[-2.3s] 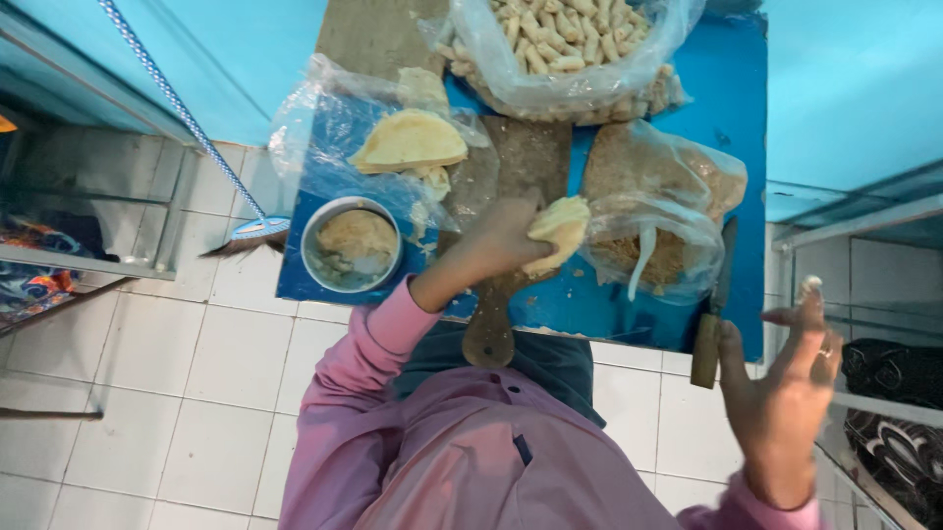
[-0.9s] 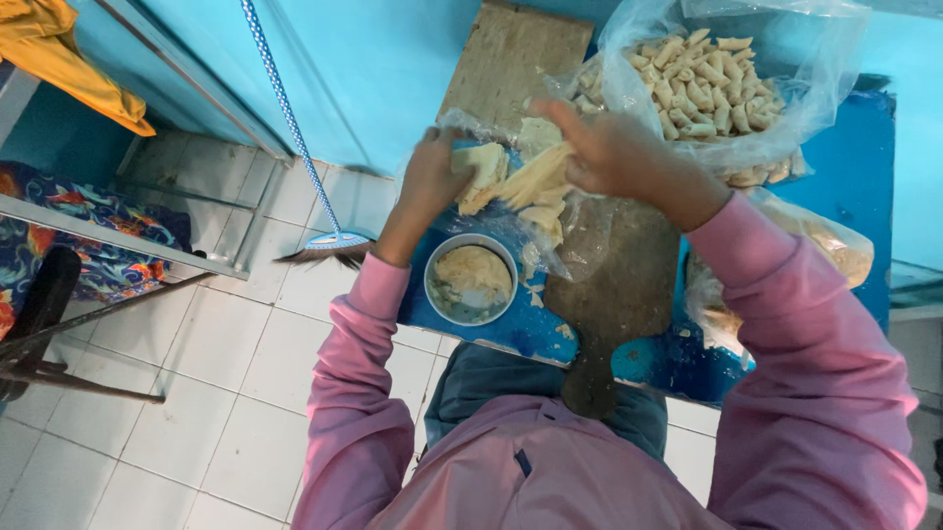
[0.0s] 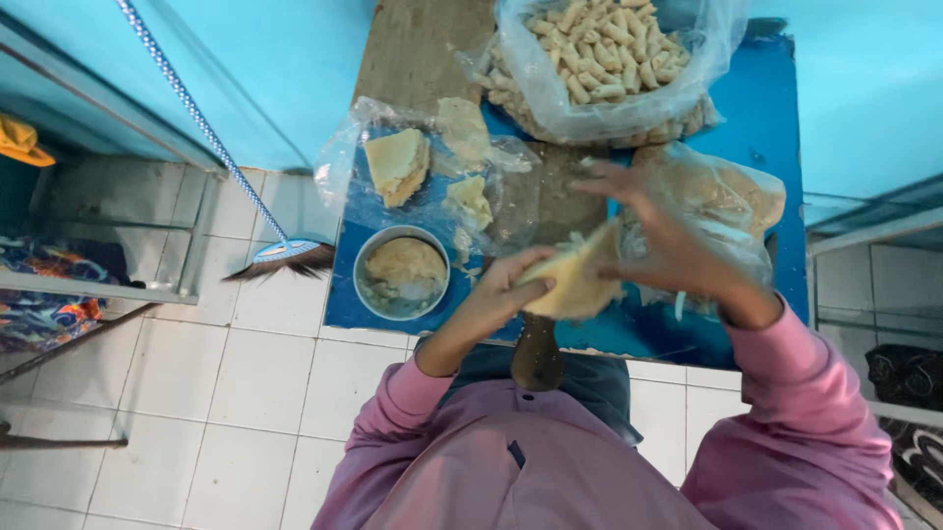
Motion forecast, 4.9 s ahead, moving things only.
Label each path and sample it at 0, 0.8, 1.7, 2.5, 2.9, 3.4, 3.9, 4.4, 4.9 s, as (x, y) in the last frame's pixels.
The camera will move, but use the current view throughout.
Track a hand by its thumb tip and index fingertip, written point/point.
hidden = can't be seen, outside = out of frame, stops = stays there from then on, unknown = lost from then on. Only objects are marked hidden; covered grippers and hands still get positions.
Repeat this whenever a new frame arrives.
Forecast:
knife with wooden handle: hidden hidden (801, 325) (578, 293) (577, 294) (575, 293) (577, 296) (573, 279) (575, 288)
stack of pale yellow pastry wrappers: (575, 280) (564, 265) (568, 260) (572, 260) (572, 260) (572, 260) (572, 260) (576, 257) (573, 249)
left hand: (551, 282)/(566, 260) (536, 262)/(531, 244) (557, 302)/(557, 252) (555, 305)/(551, 260) unknown
right hand: (589, 275)/(583, 177) (583, 254)/(580, 195) (783, 356)/(824, 338) (583, 367)/(595, 312) (582, 371)/(591, 313) (584, 369)/(592, 312) (589, 371)/(593, 313) (589, 360)/(587, 300) (589, 365)/(587, 308)

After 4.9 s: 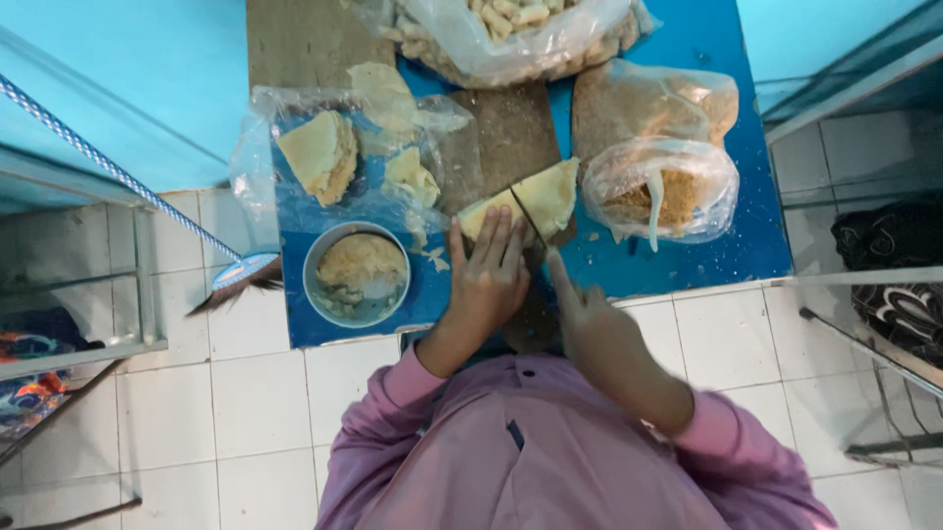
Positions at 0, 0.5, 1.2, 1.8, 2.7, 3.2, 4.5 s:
knife with wooden handle: (544, 244) (545, 251) (526, 218) (755, 248) (737, 258) stops
wedge stack of pastry wrappers: hidden hidden hidden (511, 231) (469, 257) (388, 158) (385, 158)
left hand: (520, 260)/(518, 219) (518, 267)/(518, 226) (516, 269)/(518, 227) (507, 232)/(482, 196) (460, 261)/(442, 231) (388, 132)/(376, 102) (570, 348)/(563, 305)
right hand: (576, 314)/(562, 258) (574, 315)/(560, 258) (554, 288)/(540, 229) (735, 289)/(799, 248) (711, 264)/(757, 215) (546, 215)/(505, 169) (555, 209)/(527, 136)

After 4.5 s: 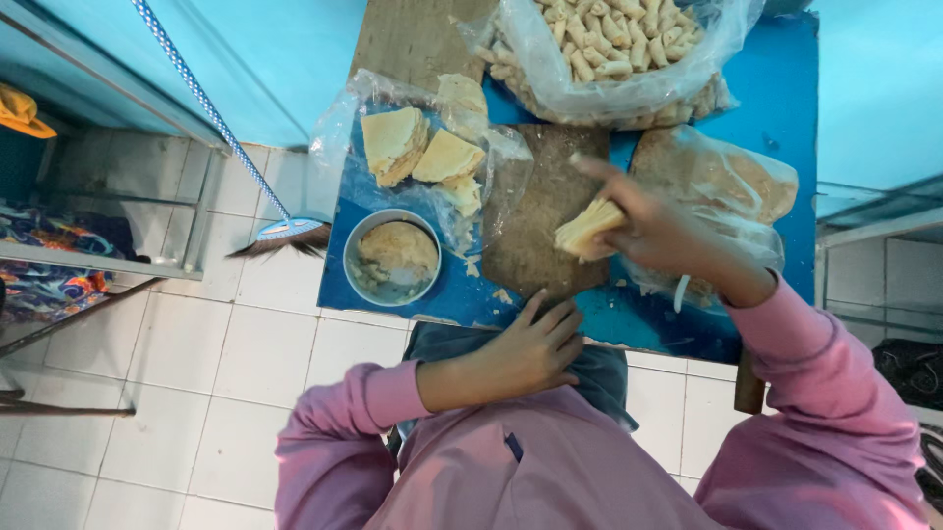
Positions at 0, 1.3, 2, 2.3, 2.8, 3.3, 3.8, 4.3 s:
stack of pale yellow pastry wrappers: (589, 228) (543, 250) (539, 251) (536, 253) (534, 254) (526, 248) (535, 257) (536, 262)
single triangular pastry wrapper: hidden hidden (604, 161) (568, 195) (567, 196) (576, 200) (576, 200) hidden
left hand: (571, 385)/(576, 341) (522, 267)/(535, 222) (527, 263)/(523, 217) (525, 267)/(521, 221) (521, 269)/(517, 224) (508, 266)/(518, 225) (524, 274)/(523, 229) (522, 274)/(523, 230)
right hand: (592, 248)/(584, 174) (560, 285)/(573, 241) (626, 186)/(670, 135) (585, 221)/(587, 174) (582, 228)/(593, 177) (537, 283)/(545, 237) (566, 255)/(576, 224) (584, 226)/(588, 183)

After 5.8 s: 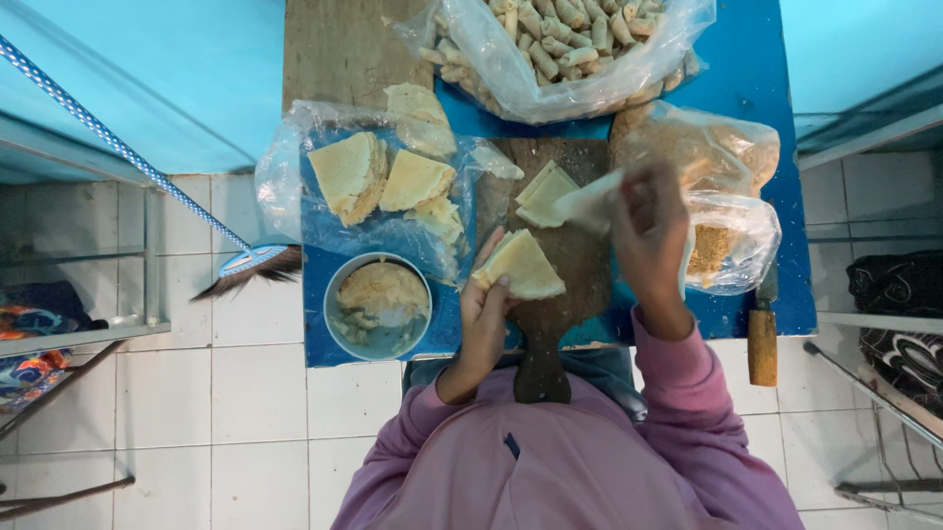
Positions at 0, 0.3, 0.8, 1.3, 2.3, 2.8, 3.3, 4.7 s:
single triangular pastry wrapper: (592, 202) (547, 202) (556, 208) (556, 208) (556, 208) (556, 208) (556, 208) hidden
single triangular pastry wrapper: hidden hidden hidden hidden hidden hidden (601, 199) (556, 222)
left hand: (505, 276)/(501, 236) (505, 277)/(500, 235) (504, 279)/(502, 239) (506, 280)/(500, 235) (502, 296)/(494, 235) (516, 288)/(499, 234) (502, 278)/(490, 233) (495, 287)/(491, 235)
right hand: (603, 195)/(620, 169) (568, 223)/(565, 182) (558, 237)/(561, 198) (575, 207)/(582, 155) (524, 292)/(532, 241) (525, 281)/(541, 247) (605, 213)/(617, 184) (568, 249)/(585, 212)

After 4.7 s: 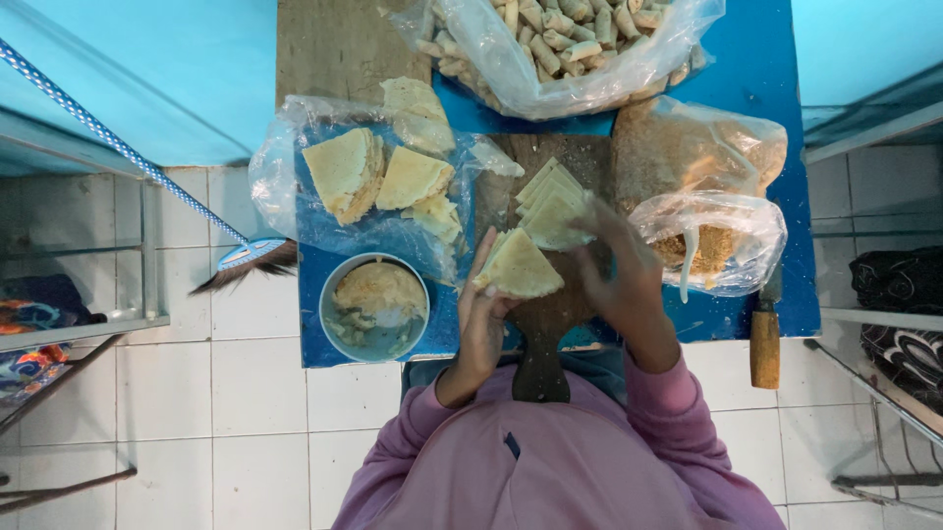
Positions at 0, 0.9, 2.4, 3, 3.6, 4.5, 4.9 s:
single triangular pastry wrapper: hidden (546, 245) (559, 230) (559, 230) hidden hidden hidden
single triangular pastry wrapper: hidden hidden hidden (605, 215) (551, 240) (560, 238) (560, 238)
left hand: (494, 285)/(491, 232) (510, 282)/(496, 234) (493, 289)/(495, 238) (484, 278)/(482, 239) (477, 281)/(476, 242) (518, 296)/(495, 236) (510, 298)/(492, 238)
right hand: (568, 247)/(586, 210) (565, 256)/(587, 203) (521, 297)/(530, 250) (606, 226)/(626, 204) (553, 271)/(559, 238) (532, 287)/(546, 243) (532, 297)/(538, 246)

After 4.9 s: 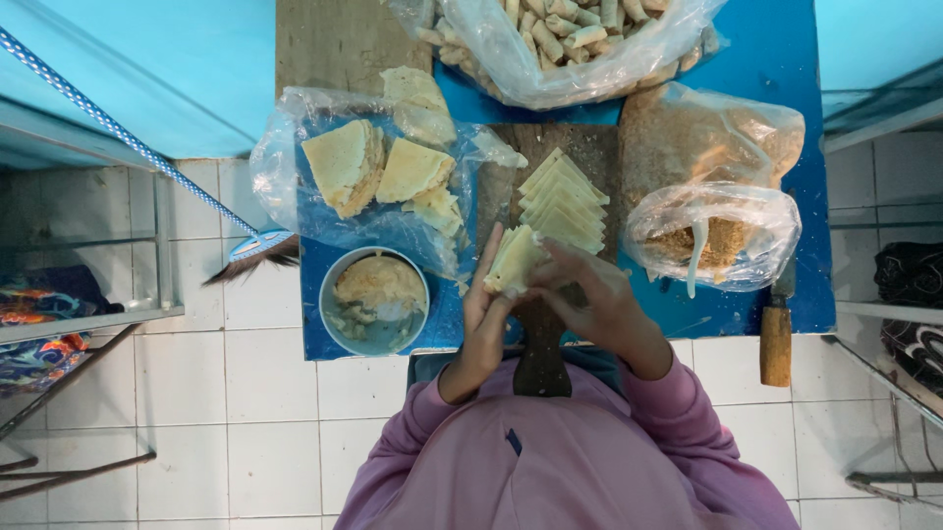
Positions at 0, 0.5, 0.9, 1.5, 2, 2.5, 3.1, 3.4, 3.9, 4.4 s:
single triangular pastry wrapper: hidden (604, 201) (557, 244) (557, 249) (567, 247) (567, 247) (567, 247) (567, 247) hidden hidden
single triangular pastry wrapper: hidden hidden hidden hidden hidden hidden (561, 255) (605, 217) (558, 255) (568, 248)
left hand: (514, 291)/(497, 230) (504, 283)/(491, 232) (495, 283)/(480, 230) (494, 284)/(479, 229) (511, 313)/(503, 231) (519, 299)/(507, 229) (520, 283)/(503, 234) (500, 280)/(477, 233) (495, 284)/(472, 232) (511, 311)/(498, 231)
right hand: (536, 290)/(542, 239) (633, 218)/(672, 181) (572, 270)/(569, 244) (584, 283)/(567, 259) (531, 306)/(535, 272) (543, 291)/(553, 244) (588, 258)/(606, 201) (614, 244)/(625, 238) (580, 293)/(564, 278) (529, 309)/(535, 282)

